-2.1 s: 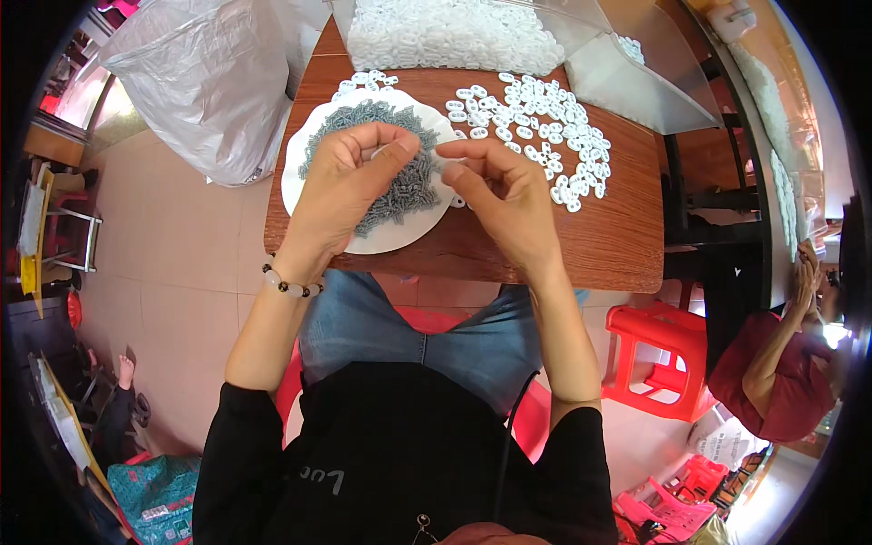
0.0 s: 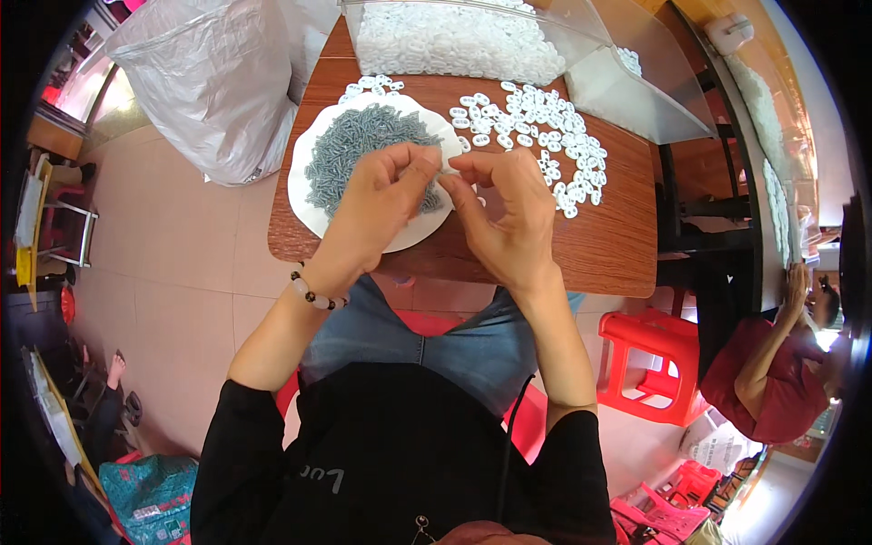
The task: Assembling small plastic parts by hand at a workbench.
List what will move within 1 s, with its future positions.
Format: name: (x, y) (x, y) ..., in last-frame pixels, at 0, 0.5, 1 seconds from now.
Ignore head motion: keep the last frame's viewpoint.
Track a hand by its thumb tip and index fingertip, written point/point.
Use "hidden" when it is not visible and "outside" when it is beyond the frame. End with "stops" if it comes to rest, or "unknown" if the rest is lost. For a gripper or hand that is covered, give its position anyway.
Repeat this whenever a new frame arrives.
small gray plastic pin: (447, 170) (491, 214) (494, 223)
left hand: (439, 150)/(444, 175) (484, 207)/(485, 227) (486, 218)/(486, 230)
right hand: (456, 182)/(466, 169) (505, 220)/(510, 217) (506, 234)/(510, 217)

